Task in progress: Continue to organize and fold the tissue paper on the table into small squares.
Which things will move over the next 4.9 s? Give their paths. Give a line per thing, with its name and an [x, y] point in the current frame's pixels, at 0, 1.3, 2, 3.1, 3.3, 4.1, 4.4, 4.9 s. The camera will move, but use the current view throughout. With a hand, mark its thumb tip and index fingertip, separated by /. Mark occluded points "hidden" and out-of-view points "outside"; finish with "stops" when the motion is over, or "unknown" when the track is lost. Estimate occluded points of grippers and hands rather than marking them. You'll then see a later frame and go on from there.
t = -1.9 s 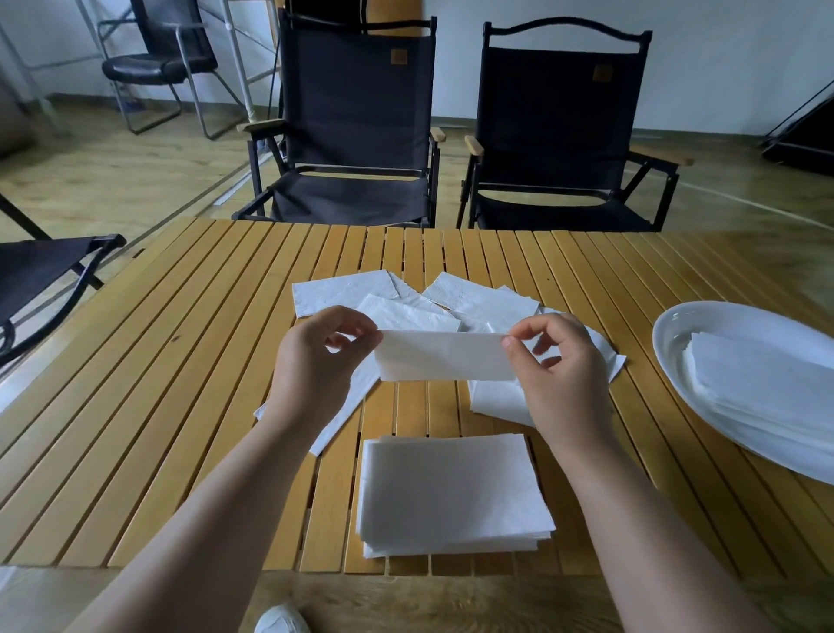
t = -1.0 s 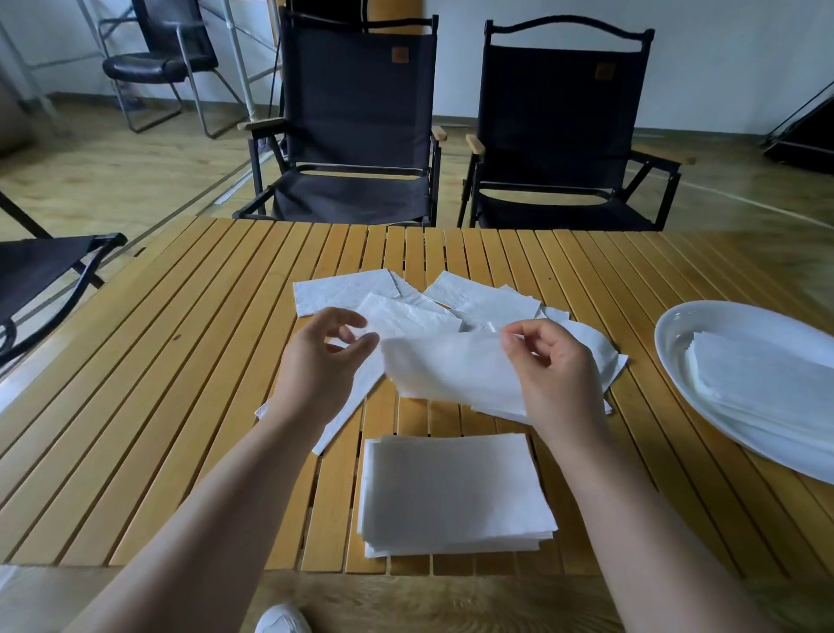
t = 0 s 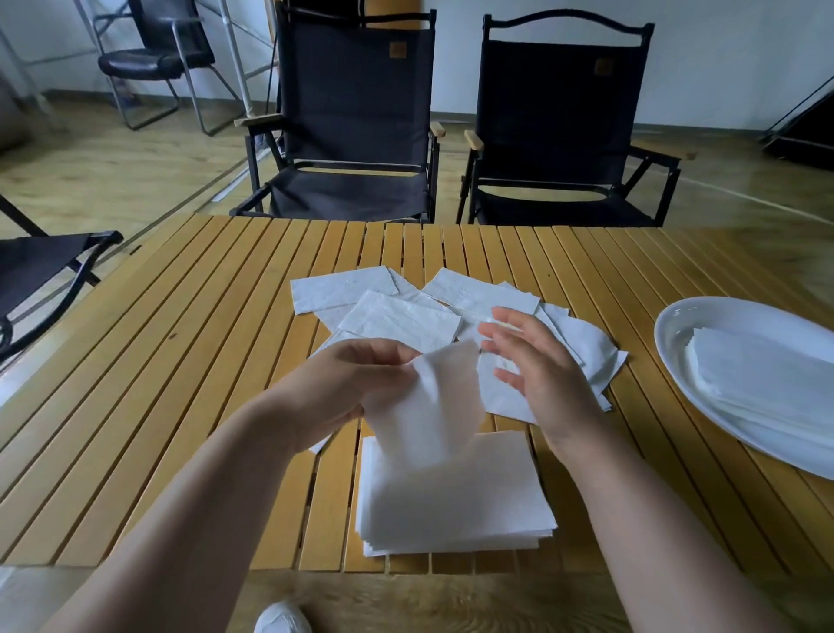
white tissue sheet: [427, 405] [452, 485] [453, 486] [453, 486] [453, 486] [453, 486] [453, 486] hidden
white tissue sheet: [321, 359] [321, 359] [332, 378] [422, 379] [430, 372] [467, 390] [461, 374] [446, 490]
left hand: [413, 373]/[430, 379] [403, 449]/[382, 462] [351, 413]/[332, 389] [373, 377]/[380, 350] [372, 348]/[384, 342] [406, 371]/[411, 356] [384, 333]/[388, 352] [390, 440]/[376, 451]
right hand: [491, 331]/[484, 316] [486, 445]/[505, 448] [471, 395]/[484, 391] [477, 363]/[474, 363] [490, 348]/[483, 349] [504, 345]/[503, 342] [540, 321]/[523, 331] [501, 441]/[518, 453]

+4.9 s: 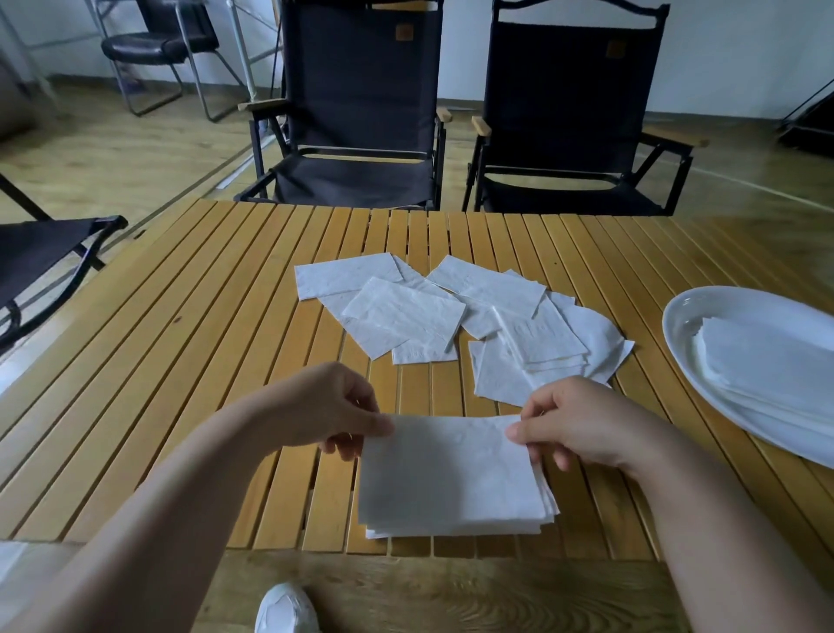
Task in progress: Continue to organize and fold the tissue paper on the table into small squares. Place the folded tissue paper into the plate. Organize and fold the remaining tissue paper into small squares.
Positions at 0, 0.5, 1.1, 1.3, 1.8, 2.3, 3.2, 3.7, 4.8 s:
stack of white tissues: [456, 486] [456, 486] [445, 483] [452, 475] [553, 458] [792, 371] [823, 386] [806, 359] [806, 359]
left hand: [393, 425]/[379, 436] [400, 437]/[385, 416] [408, 457]/[392, 432] [417, 450]/[402, 424] [519, 429]/[509, 390] [727, 324]/[687, 276] [820, 344]/[807, 307] [788, 337]/[774, 289] [410, 400]/[434, 353]
right hand: [504, 427]/[521, 439] [498, 437]/[518, 439] [482, 461]/[505, 436] [485, 456]/[497, 406] [594, 449]/[595, 422] outside outside [825, 345]/outside [457, 379]/[468, 356]

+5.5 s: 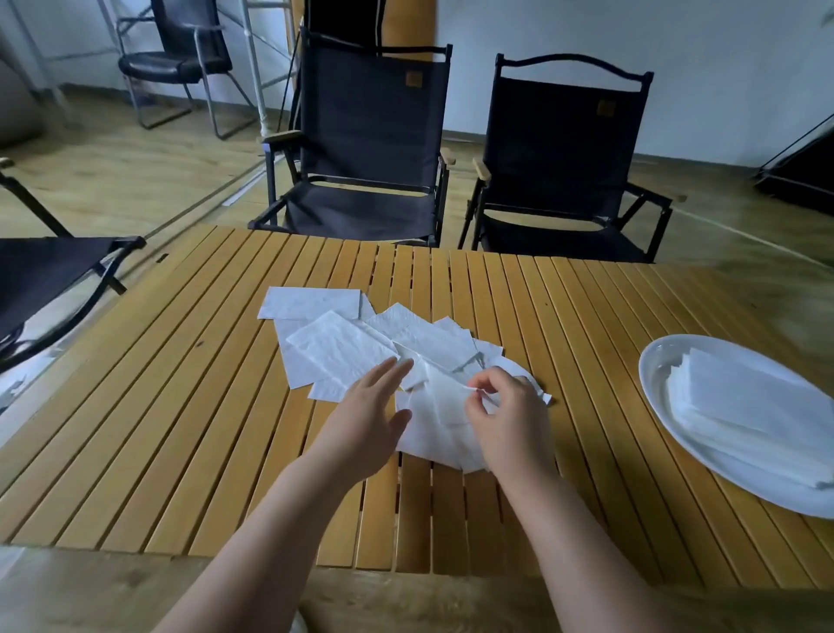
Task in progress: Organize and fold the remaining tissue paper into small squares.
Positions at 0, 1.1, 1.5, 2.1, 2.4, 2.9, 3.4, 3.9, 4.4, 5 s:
white tissue sheet: [443, 418] [462, 449] [446, 510] [455, 534] [455, 534] [455, 534] [455, 534] [455, 534] hidden hidden
white tissue sheet: hidden hidden [440, 441] [440, 441] [449, 437] [456, 431] [465, 411] [455, 471] [458, 527] [454, 531]
left hand: [410, 406]/[410, 352] [419, 431]/[417, 420] [386, 479]/[388, 492] [413, 449]/[409, 422] [420, 437]/[419, 433] [458, 446]/[456, 423] [412, 395]/[411, 391] [420, 428]/[414, 441] [419, 489]/[393, 500] [417, 450]/[416, 428]
right hand: [474, 392]/[468, 387] [487, 420]/[489, 422] [492, 456]/[498, 464] [501, 453]/[511, 444] [470, 455]/[473, 436] [464, 425]/[459, 413] [500, 402]/[496, 398] [505, 454]/[505, 470] [499, 496]/[525, 514] [488, 463]/[503, 456]

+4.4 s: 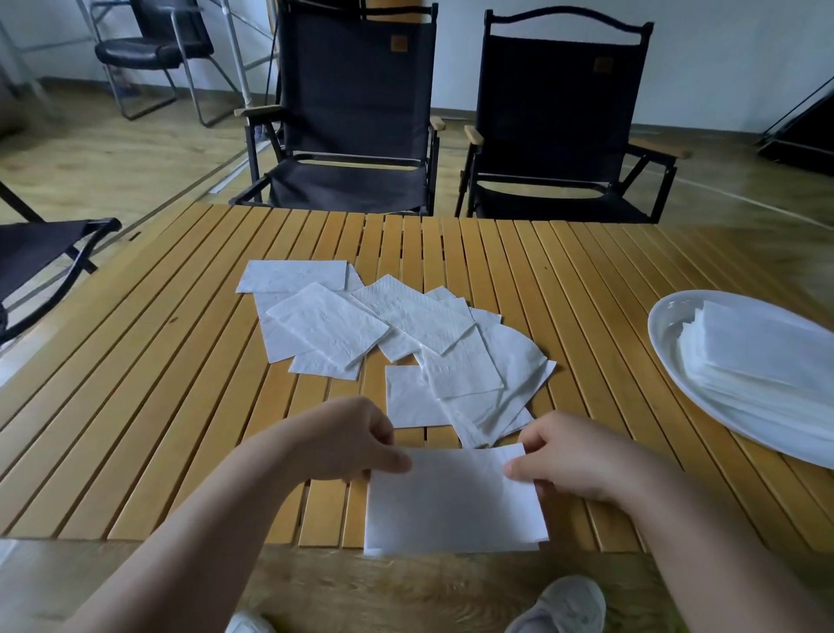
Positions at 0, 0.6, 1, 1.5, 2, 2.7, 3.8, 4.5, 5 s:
white tissue sheet: [417, 397] [417, 397] [454, 392] [436, 379] [468, 433] [448, 499] stops
white tissue sheet: [472, 420] [472, 420] [472, 420] [472, 420] [472, 420] [472, 420] [472, 420] [451, 420] [447, 375]
left hand: [411, 460]/[382, 473] [408, 420]/[407, 397] [410, 376]/[414, 378] [395, 325]/[401, 332] [386, 391]/[402, 373] [374, 457]/[382, 454] [408, 448]/[406, 437] [431, 408]/[438, 410] [407, 368]/[412, 358]
right hand: [499, 465]/[528, 482] [486, 430]/[503, 422] [481, 423]/[481, 384] [446, 405]/[455, 391] [504, 409]/[505, 421] [482, 483]/[525, 473] [475, 432]/[476, 446] [439, 427]/[461, 427] [473, 381]/[475, 388]

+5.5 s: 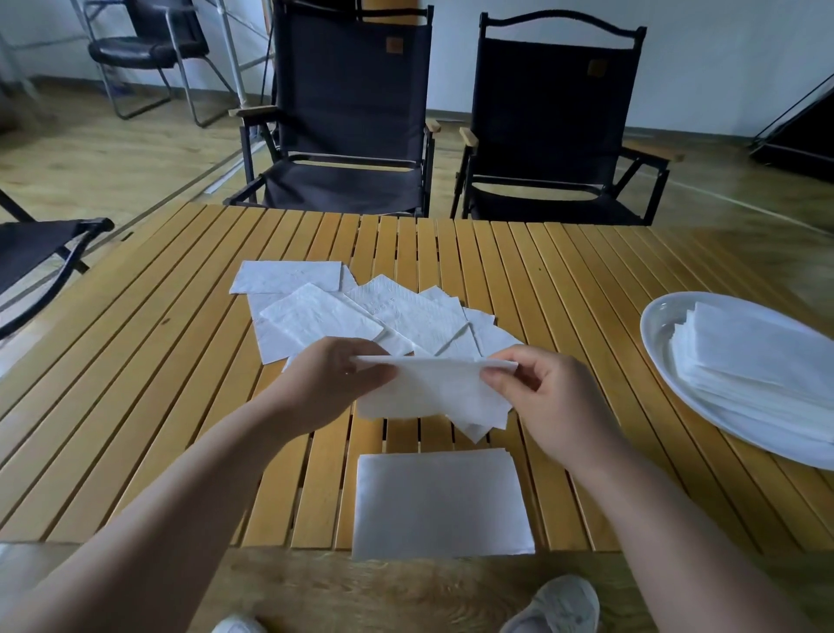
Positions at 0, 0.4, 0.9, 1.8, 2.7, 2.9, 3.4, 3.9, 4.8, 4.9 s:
white tissue sheet: [434, 389] [431, 471] [441, 505] [442, 510] [442, 510] [442, 510] [442, 510] [442, 510] hidden hidden
white tissue sheet: [452, 362] [452, 362] [452, 362] [452, 362] [456, 381] [448, 372] [459, 359] [433, 454] [438, 491] [440, 492]
left hand: [392, 362]/[395, 371] [385, 442]/[373, 458] [396, 463]/[357, 471] [418, 392]/[421, 365] [443, 369]/[444, 372] [434, 378]/[440, 362] [405, 359]/[398, 353] [391, 408]/[384, 419] [396, 453]/[363, 438] [397, 452]/[364, 435]
right hand: [485, 366]/[482, 375] [480, 434]/[498, 440] [477, 463]/[504, 457] [506, 388]/[506, 363] [478, 376]/[466, 370] [469, 386]/[460, 382] [501, 345]/[498, 346] [496, 431]/[502, 445] [494, 477]/[525, 482] [498, 458]/[531, 466]

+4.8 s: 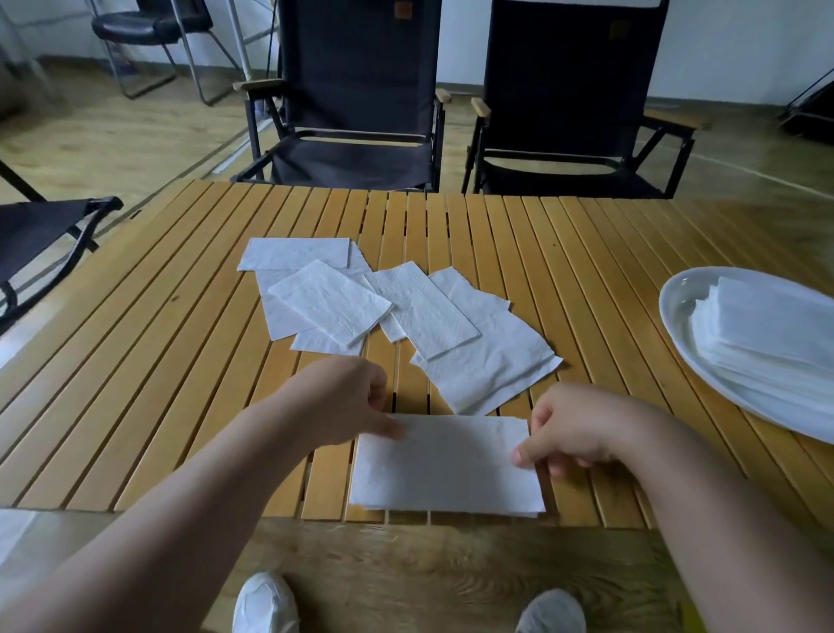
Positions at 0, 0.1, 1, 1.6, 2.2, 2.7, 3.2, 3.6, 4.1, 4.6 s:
white tissue sheet: [493, 364] [493, 364] [497, 367] [483, 361] [478, 334] [466, 345] [446, 423] [444, 455] stops
left hand: [404, 428]/[372, 413] [406, 427]/[373, 410] [459, 369]/[461, 372] [447, 374]/[439, 349] [424, 319]/[422, 332] [402, 309]/[410, 328] [381, 388]/[375, 402] [393, 419]/[374, 429] [391, 432]/[361, 433] [417, 375]/[461, 367]
right hand: [504, 453]/[535, 459] [508, 434]/[541, 442] [545, 354]/[543, 340] [528, 325]/[525, 321] [536, 308]/[530, 304] [532, 307]/[521, 317] [507, 397]/[513, 405] [507, 418]/[513, 426] [501, 433]/[517, 423] [530, 370]/[483, 338]

